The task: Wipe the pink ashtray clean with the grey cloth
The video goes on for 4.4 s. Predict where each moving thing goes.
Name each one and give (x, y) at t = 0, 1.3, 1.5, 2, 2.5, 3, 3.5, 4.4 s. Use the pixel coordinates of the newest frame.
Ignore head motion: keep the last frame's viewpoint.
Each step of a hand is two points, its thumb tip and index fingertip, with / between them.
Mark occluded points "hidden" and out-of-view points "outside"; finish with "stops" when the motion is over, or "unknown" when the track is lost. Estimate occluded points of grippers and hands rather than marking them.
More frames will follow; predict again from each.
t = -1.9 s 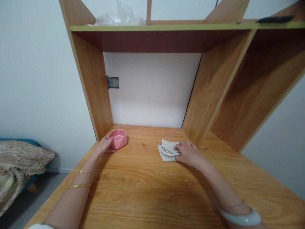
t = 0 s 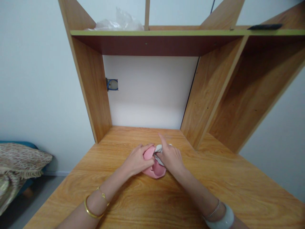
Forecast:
pink ashtray: (153, 163) (153, 150) (153, 150) (152, 150) (154, 157) (153, 146) (155, 150) (153, 146)
grey cloth: (160, 155) (165, 161) (165, 161) (164, 161) (163, 154) (165, 161) (168, 165) (164, 163)
left hand: (151, 160)/(154, 146) (156, 162)/(147, 139) (156, 161)/(146, 138) (155, 161)/(145, 139) (153, 164)/(149, 142) (153, 155)/(141, 134) (156, 165)/(148, 139) (156, 159)/(143, 137)
right hand: (158, 152)/(159, 135) (162, 150)/(167, 135) (162, 148)/(168, 133) (155, 154)/(164, 137) (160, 149)/(164, 130) (164, 147)/(168, 134) (162, 150)/(168, 136) (160, 149)/(164, 137)

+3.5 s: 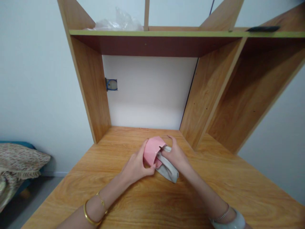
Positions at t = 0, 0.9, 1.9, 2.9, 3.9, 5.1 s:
pink ashtray: (154, 151) (152, 146) (148, 159) (151, 147) (152, 165) (133, 146)
grey cloth: (167, 166) (163, 164) (162, 168) (162, 164) (160, 160) (183, 163)
left hand: (155, 165)/(147, 140) (155, 160)/(143, 137) (144, 162)/(145, 140) (153, 160)/(143, 138) (149, 166)/(150, 148) (126, 140)/(129, 149)
right hand: (161, 150)/(167, 136) (159, 150)/(163, 137) (156, 156)/(161, 135) (160, 151)/(162, 139) (156, 155)/(157, 135) (209, 163)/(213, 164)

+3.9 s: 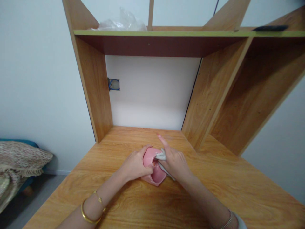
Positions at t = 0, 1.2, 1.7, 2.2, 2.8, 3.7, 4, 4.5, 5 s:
pink ashtray: (154, 166) (135, 146) (135, 146) (135, 146) (135, 146) (136, 147) (137, 147) (154, 154) (167, 152)
grey cloth: (163, 161) (186, 164) (193, 165) (199, 166) (179, 163) (183, 167) (188, 191) (196, 192) (196, 192)
left hand: (151, 167)/(152, 148) (128, 140)/(131, 149) (129, 140)/(132, 145) (129, 141)/(132, 146) (129, 140)/(131, 148) (130, 141)/(132, 148) (132, 142)/(133, 147) (150, 149)/(148, 145) (146, 147)/(151, 154)
right hand: (158, 156)/(159, 135) (212, 164)/(217, 166) unknown

